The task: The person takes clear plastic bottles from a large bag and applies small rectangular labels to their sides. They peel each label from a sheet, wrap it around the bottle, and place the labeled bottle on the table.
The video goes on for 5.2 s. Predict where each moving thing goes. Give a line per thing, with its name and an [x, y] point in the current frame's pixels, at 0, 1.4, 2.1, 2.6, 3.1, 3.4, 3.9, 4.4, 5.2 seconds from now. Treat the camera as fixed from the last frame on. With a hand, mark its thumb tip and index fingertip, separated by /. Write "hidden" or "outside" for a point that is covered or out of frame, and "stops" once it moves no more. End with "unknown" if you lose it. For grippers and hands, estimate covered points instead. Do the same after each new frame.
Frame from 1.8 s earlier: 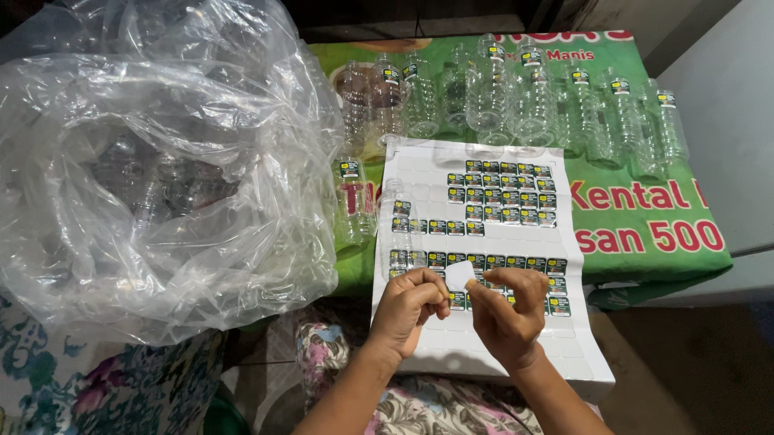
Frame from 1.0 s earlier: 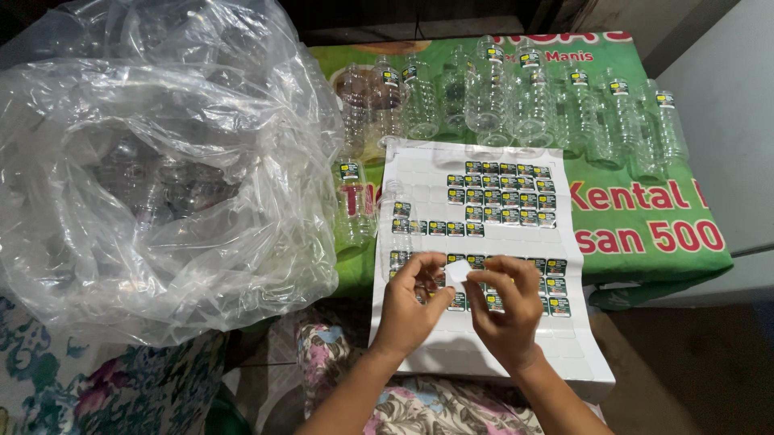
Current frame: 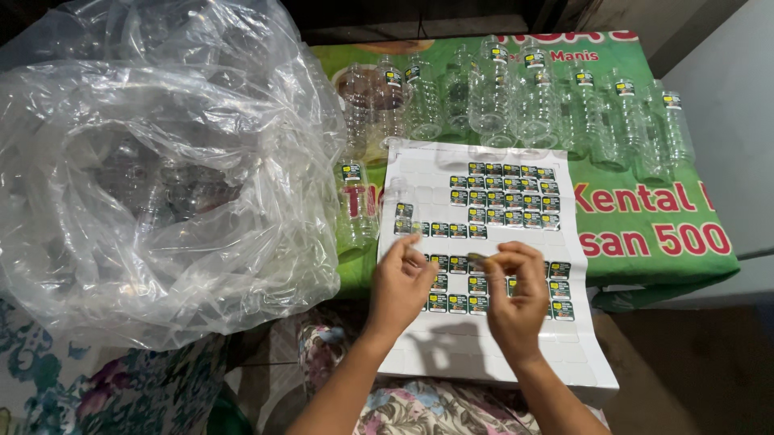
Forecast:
clear plastic bottle: [412, 256] [446, 280] [433, 298] stops
small black and yellow label: [476, 260] [493, 205] [466, 283] [444, 291] stops
left hand: [439, 266]/[425, 240] [434, 307]/[426, 250] [424, 273]/[418, 241] [421, 274]/[415, 240] [420, 275]/[415, 241] [421, 276]/[415, 242] [422, 276]/[416, 242] [427, 281]/[415, 241] [430, 280]/[417, 242]
right hand: [486, 264]/[485, 263] [468, 252]/[496, 211] [484, 280]/[481, 272] [455, 293]/[467, 265] [455, 290]/[467, 268] stops

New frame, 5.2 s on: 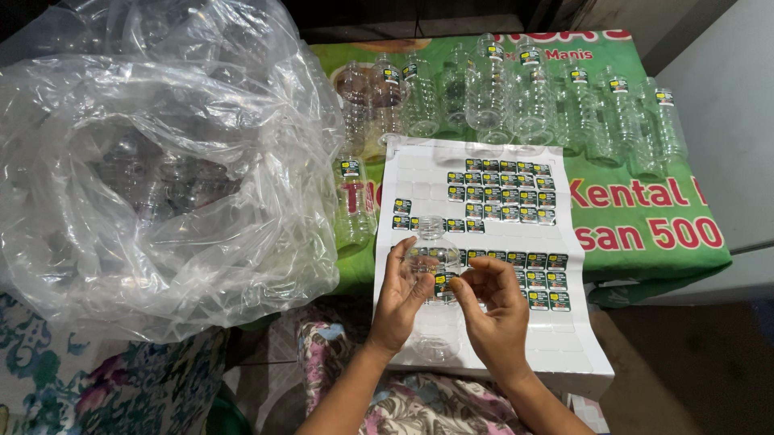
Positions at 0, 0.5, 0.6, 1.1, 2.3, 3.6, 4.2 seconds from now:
clear plastic bottle: [431, 292] [427, 288] [422, 282] [433, 290] [569, 203] [587, 88] [553, 84]
small black and yellow label: [443, 285] [440, 279] [432, 273] [442, 283] [565, 180] [588, 70] hidden
left hand: [429, 277]/[416, 239] [421, 274]/[407, 235] [416, 269]/[403, 233] [425, 277]/[417, 237] [465, 251]/[453, 218] [469, 236]/[455, 210] [443, 232]/[433, 219]
right hand: [458, 284]/[471, 263] [482, 273]/[482, 258] [485, 270]/[487, 255] [460, 277]/[463, 255] [544, 223]/[566, 201] [583, 89]/[608, 88] [423, 213]/[428, 185]

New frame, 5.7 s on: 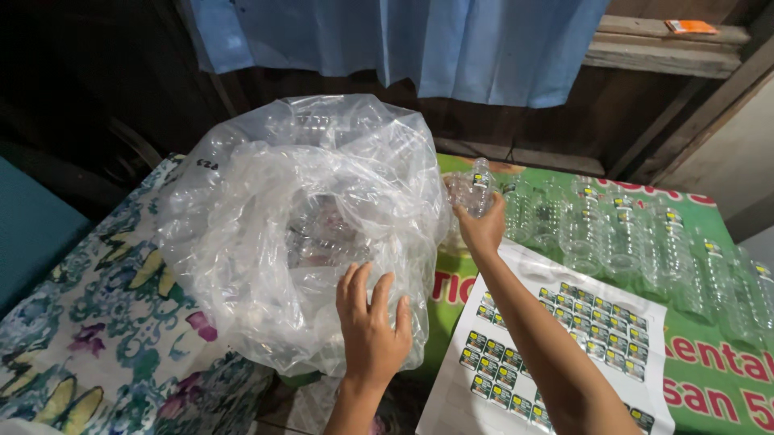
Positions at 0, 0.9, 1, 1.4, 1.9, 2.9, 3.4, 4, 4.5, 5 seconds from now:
clear plastic bottle: hidden hidden hidden [342, 261] [348, 276] [494, 339] [507, 362] [514, 379] [503, 382] [505, 393]
large clear plastic bag: [308, 230] [317, 242] [319, 243] [316, 241] [314, 241] [315, 231] stops
left hand: [404, 300]/[389, 276] [362, 316]/[360, 317] [363, 320]/[358, 322] [377, 350]/[362, 345] [375, 351]/[359, 348] [496, 343]/[479, 306] [506, 351]/[505, 329] [515, 364]/[509, 334] [500, 355]/[516, 343] [503, 355]/[518, 352]
right hand: [456, 207]/[495, 193] [349, 277]/[331, 268] [345, 285]/[340, 270] [373, 335]/[348, 295] [347, 301]/[343, 274] [535, 331]/[525, 314] [505, 382]/[545, 344] [531, 366]/[546, 343] [531, 368]/[537, 342] [514, 380]/[533, 346]

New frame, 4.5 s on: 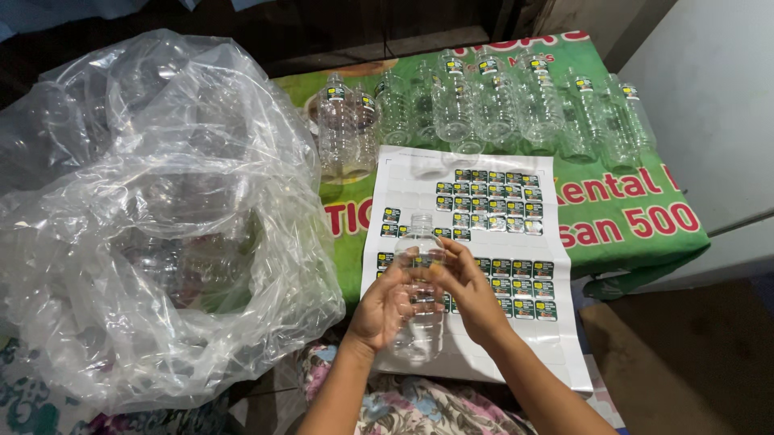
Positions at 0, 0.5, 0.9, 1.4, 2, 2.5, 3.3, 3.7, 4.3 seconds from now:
clear plastic bottle: [418, 289] [421, 299] [412, 295] [416, 303] [377, 274] [381, 270] [407, 272] [389, 274] [373, 276]
left hand: [401, 269]/[418, 249] [403, 269]/[422, 258] [378, 258]/[416, 250] [391, 266]/[425, 257] [369, 257]/[373, 229] [384, 250]/[377, 240] [395, 269]/[396, 242] [355, 255]/[393, 241] [362, 244]/[369, 234]
right hand: [434, 268]/[438, 240] [420, 286]/[433, 246] [429, 286]/[434, 247] [435, 276]/[435, 250] [462, 246]/[458, 230] [444, 279]/[444, 260] [428, 257]/[421, 236] [425, 280]/[420, 271] [443, 233]/[440, 226]

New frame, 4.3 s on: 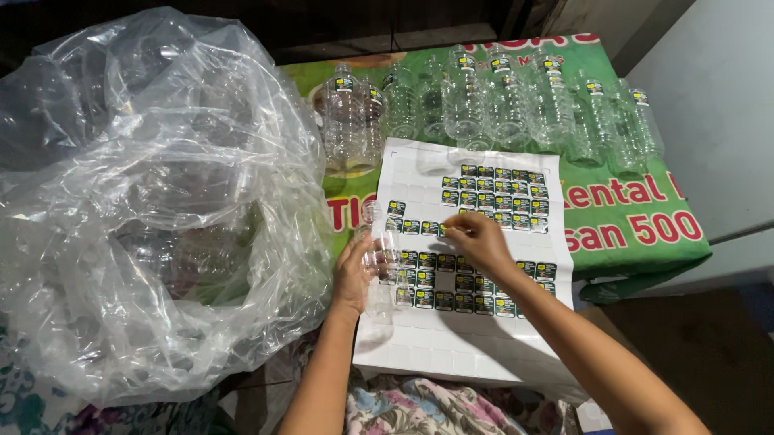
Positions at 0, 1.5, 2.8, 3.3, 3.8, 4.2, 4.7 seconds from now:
clear plastic bottle: [376, 273] [375, 272] [374, 275] [375, 279] [406, 309] [419, 321] [424, 325]
small black and yellow label: [467, 184] [467, 184] [467, 180] [461, 189] [442, 299] [435, 310] [441, 326]
left hand: [367, 240]/[374, 231] [357, 238]/[371, 231] [363, 240]/[373, 231] [369, 246]/[374, 235] [398, 295]/[388, 259] [417, 311]/[395, 266] [422, 314]/[403, 268]
right hand: [450, 233]/[447, 226] [459, 189]/[462, 177] [469, 178]/[467, 186] [475, 189]/[475, 192] [461, 290]/[458, 275] [454, 312]/[449, 305] [459, 318]/[452, 306]

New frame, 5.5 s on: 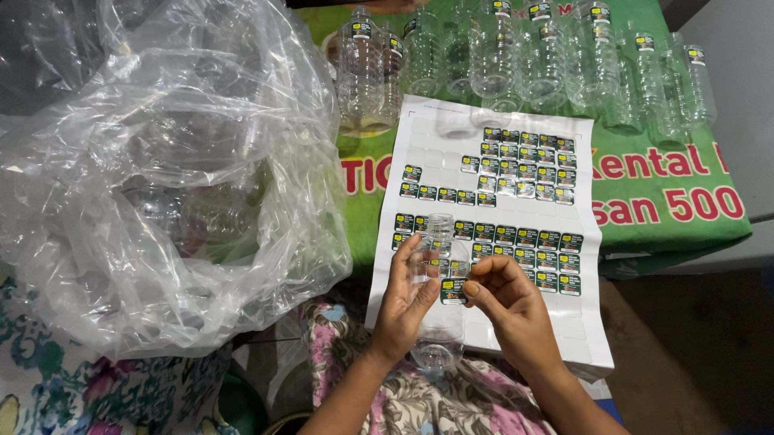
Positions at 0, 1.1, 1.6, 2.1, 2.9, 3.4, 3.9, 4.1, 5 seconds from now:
left hand: [435, 283]/[419, 237] [432, 279]/[419, 238] [432, 280]/[418, 238] [433, 280]/[418, 236] [434, 280]/[419, 237] [434, 281]/[418, 238] [434, 280]/[418, 239] [431, 279]/[415, 238] [422, 273]/[411, 234]
right hand: [470, 286]/[474, 273] [469, 285]/[473, 273] [469, 285]/[473, 273] [469, 283]/[473, 271] [468, 283]/[473, 271] [468, 282]/[474, 270] [466, 280]/[474, 267] [473, 272]/[476, 265] [436, 303]/[466, 239]

